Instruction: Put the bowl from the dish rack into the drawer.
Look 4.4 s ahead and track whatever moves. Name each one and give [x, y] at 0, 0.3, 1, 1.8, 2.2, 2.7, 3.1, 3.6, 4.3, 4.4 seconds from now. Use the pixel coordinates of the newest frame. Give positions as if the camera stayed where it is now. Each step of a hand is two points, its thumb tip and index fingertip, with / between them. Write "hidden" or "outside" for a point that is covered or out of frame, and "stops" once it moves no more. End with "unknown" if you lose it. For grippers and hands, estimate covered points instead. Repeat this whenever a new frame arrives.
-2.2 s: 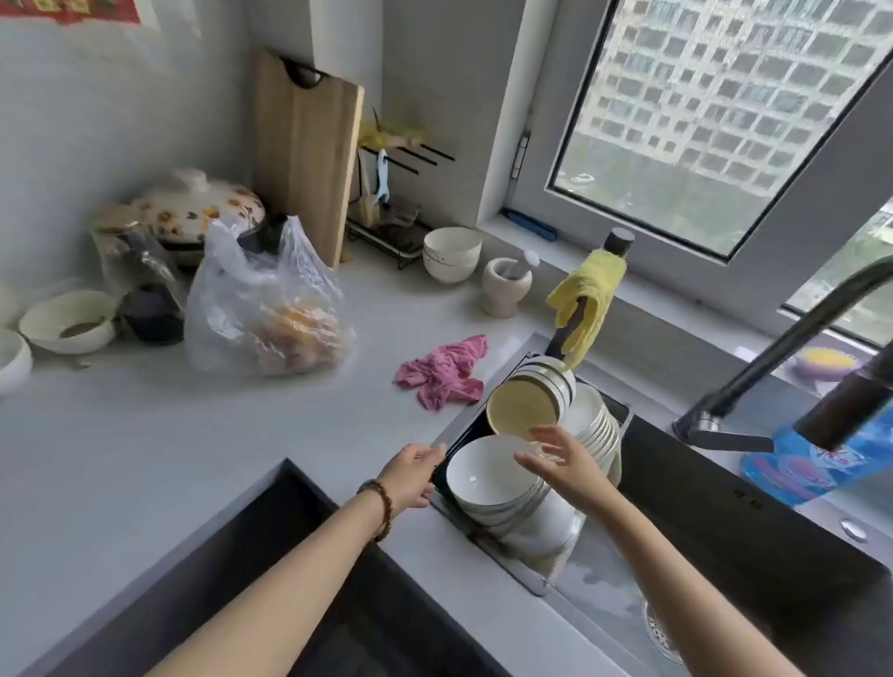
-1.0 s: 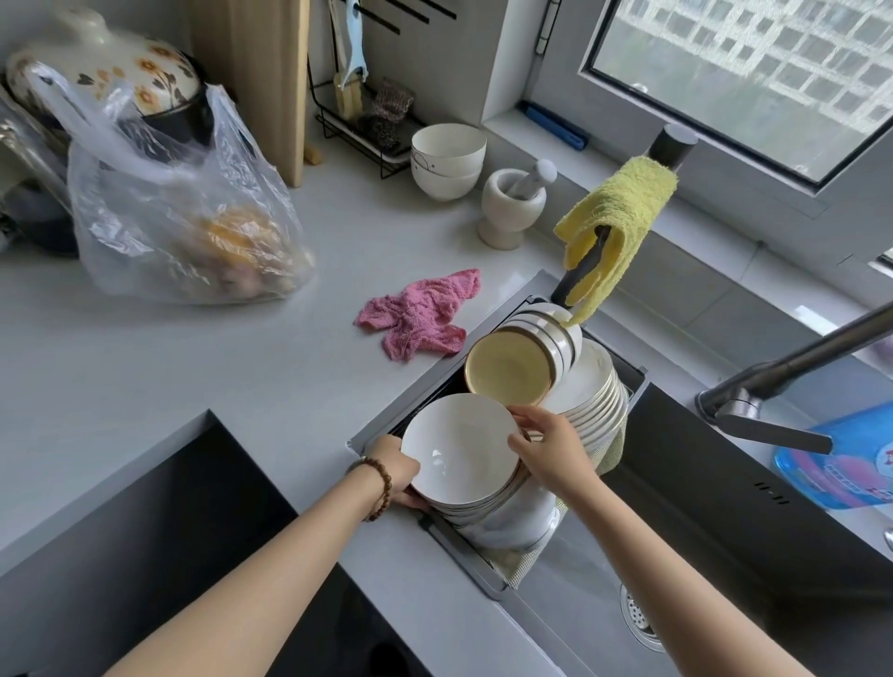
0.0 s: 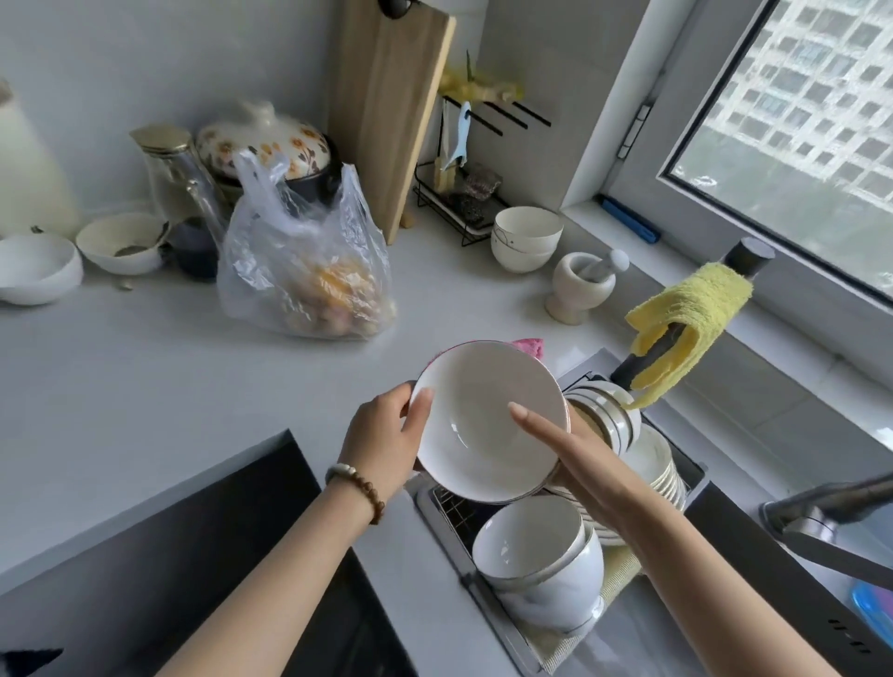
white ceramic bowl: [488, 420] [292, 457] hidden hidden outside outside outside hidden hidden hidden
white ceramic bowl: [493, 427] [310, 461] hidden outside outside outside outside stops
left hand: [424, 384]/[415, 421] [226, 399]/[268, 392] unknown
right hand: [513, 410]/[508, 381] [351, 432]/[350, 387] unknown

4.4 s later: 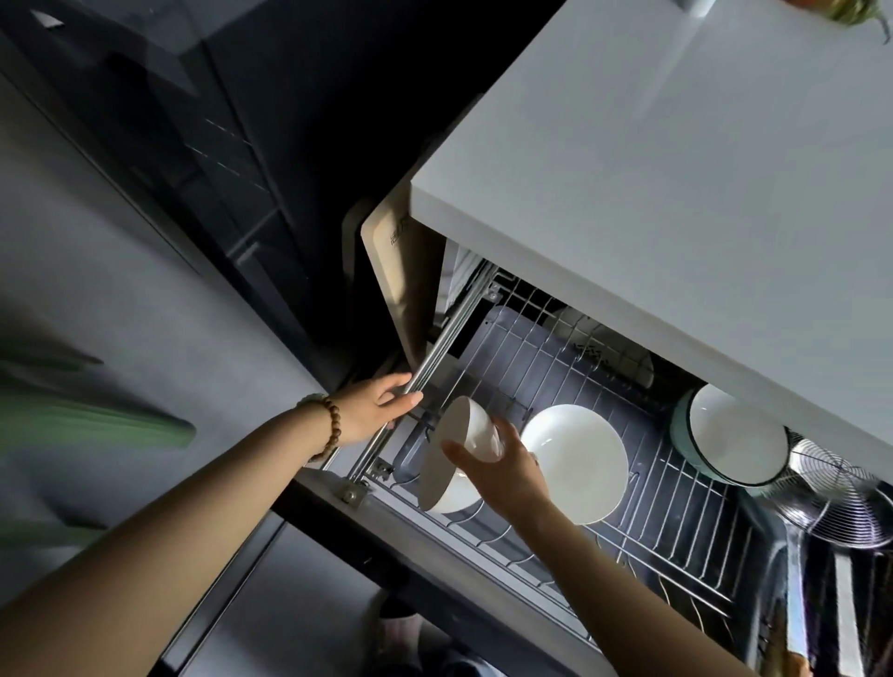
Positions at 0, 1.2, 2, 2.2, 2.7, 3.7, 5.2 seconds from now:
white ceramic bowl: [456, 455] [427, 473] [474, 502] [474, 502] [474, 502] [448, 475] hidden
white ceramic bowl: [573, 463] [573, 463] [575, 463] [578, 464] [581, 482] [504, 497] [500, 518]
left hand: [422, 393]/[412, 373] [427, 391]/[414, 367] [568, 429]/[515, 393] [587, 456]/[540, 423] [569, 402]/[549, 414] [464, 396]/[448, 427] outside/[884, 491]
right hand: [445, 439]/[490, 411] [421, 447]/[470, 430] [611, 458]/[597, 462] [616, 448]/[587, 449] [623, 494]/[597, 465] [481, 482]/[518, 456] outside

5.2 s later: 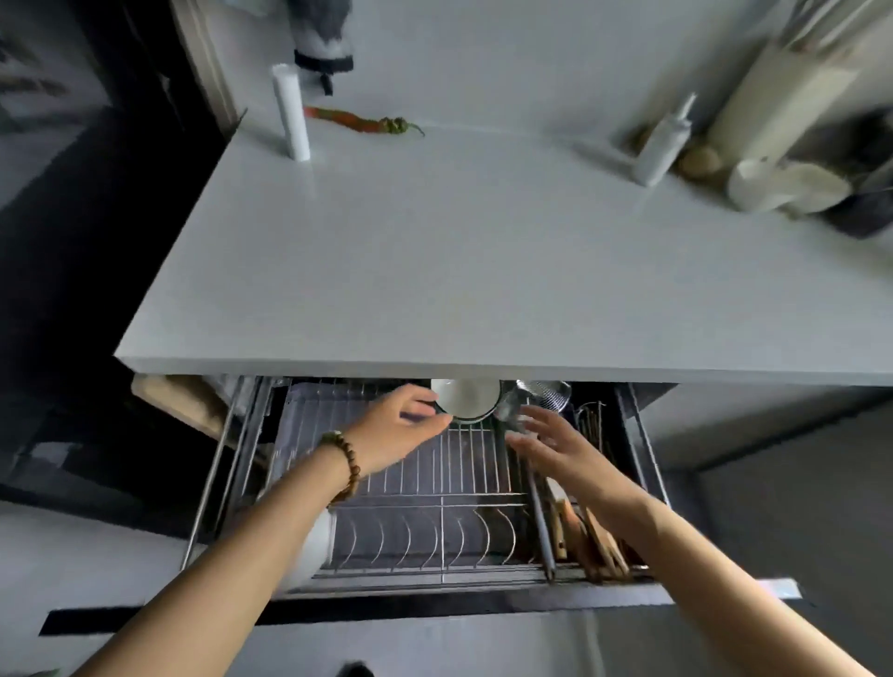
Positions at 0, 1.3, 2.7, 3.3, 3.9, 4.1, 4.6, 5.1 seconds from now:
white ceramic bowl: hidden outside outside outside [672, 386] [540, 416] [435, 457] [443, 457]
white ceramic bowl: hidden outside outside outside [684, 417] [548, 435] [437, 465] hidden
left hand: [451, 411]/[442, 392] outside outside outside [648, 338]/[630, 368] [516, 380]/[502, 398] [413, 418]/[409, 424] [420, 434]/[418, 427]
right hand: [507, 439]/[513, 407] outside outside outside [724, 361]/[690, 334] [581, 396]/[560, 359] [473, 453]/[459, 421] [475, 455]/[468, 427]

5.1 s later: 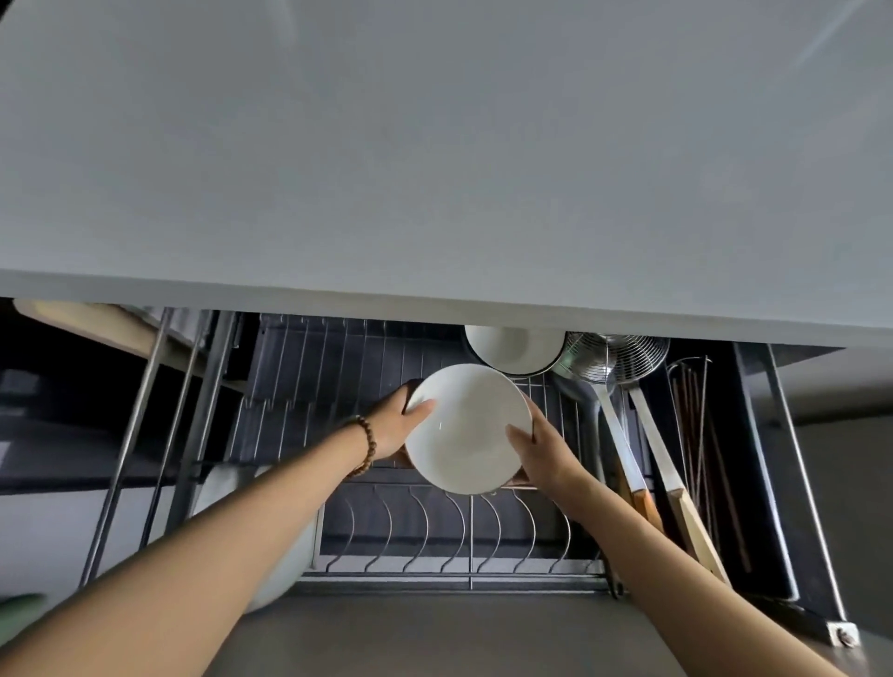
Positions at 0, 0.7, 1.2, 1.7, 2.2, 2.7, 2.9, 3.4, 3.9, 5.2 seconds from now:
white ceramic bowl: [467, 429] [467, 426] [473, 418] [385, 424] [340, 463] [369, 514] [358, 518] [336, 523] [321, 532] [319, 540]
white ceramic bowl: hidden hidden hidden [463, 429] [463, 429] [463, 429] [463, 429] [463, 429] [463, 429] [419, 452]
left hand: [435, 398]/[432, 384] [438, 401]/[424, 372] [438, 396]/[431, 373] [329, 376]/[347, 369] [256, 409]/[297, 405] [247, 459]/[279, 453] [255, 456]/[285, 468] [234, 459]/[253, 481] [245, 451]/[284, 453] [382, 429]/[392, 437]
right hand: [513, 430]/[503, 387] [510, 402]/[506, 381] [521, 393]/[512, 387] [439, 396]/[425, 394] [358, 460]/[371, 411] [346, 516]/[381, 458] [332, 517]/[367, 464] [290, 525]/[337, 476] [252, 540]/[335, 480] [476, 445]/[456, 426]

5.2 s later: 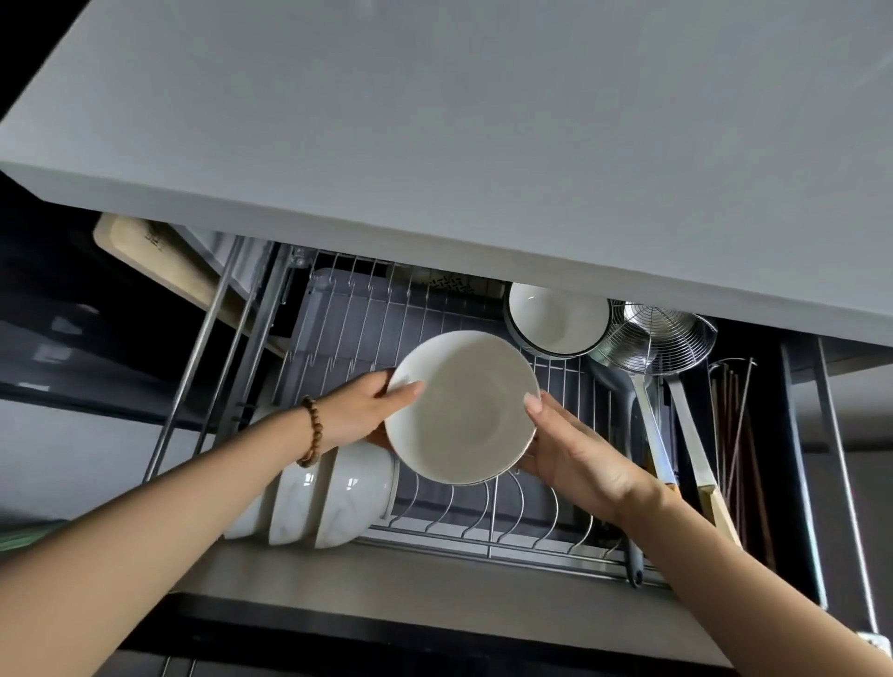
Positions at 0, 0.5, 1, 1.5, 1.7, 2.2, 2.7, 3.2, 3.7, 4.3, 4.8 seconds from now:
white ceramic bowl: [462, 406] [453, 463] [423, 478] [394, 488] [392, 488] [400, 493] stops
left hand: [423, 386]/[431, 395] [361, 455]/[369, 418] [360, 462]/[363, 416] [359, 468]/[360, 420] [355, 471]/[362, 420] [371, 422]/[367, 389] outside unknown
right hand: [521, 403]/[494, 392] [452, 464]/[475, 416] [407, 469]/[442, 426] [368, 474]/[412, 446] [361, 470]/[409, 444] [471, 455]/[491, 434] outside unknown

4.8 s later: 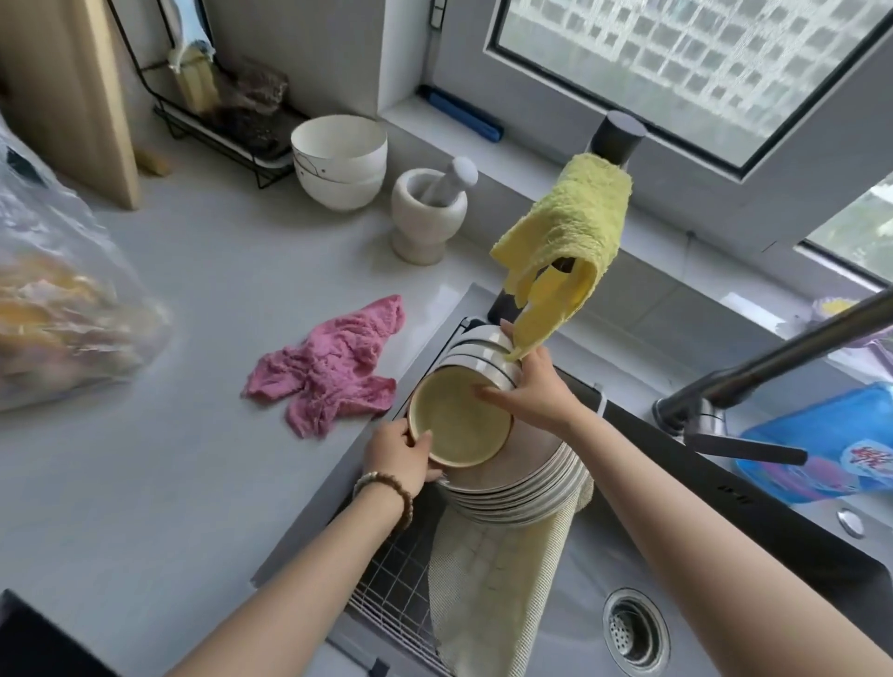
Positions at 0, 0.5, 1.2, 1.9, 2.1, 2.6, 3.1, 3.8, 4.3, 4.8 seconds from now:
stack of small bowls with yellow top bowl: [465, 405] [464, 403] [465, 405] [421, 388] [394, 394] outside hidden hidden hidden hidden
left hand: [430, 433]/[431, 441] [453, 433]/[422, 439] [461, 434]/[445, 424] [393, 401]/[389, 378] [356, 415]/[366, 385] outside unknown
right hand: [471, 388]/[498, 327] [469, 392]/[492, 318] [474, 361]/[481, 324] [449, 353]/[455, 337] [419, 369]/[437, 336] outside unknown

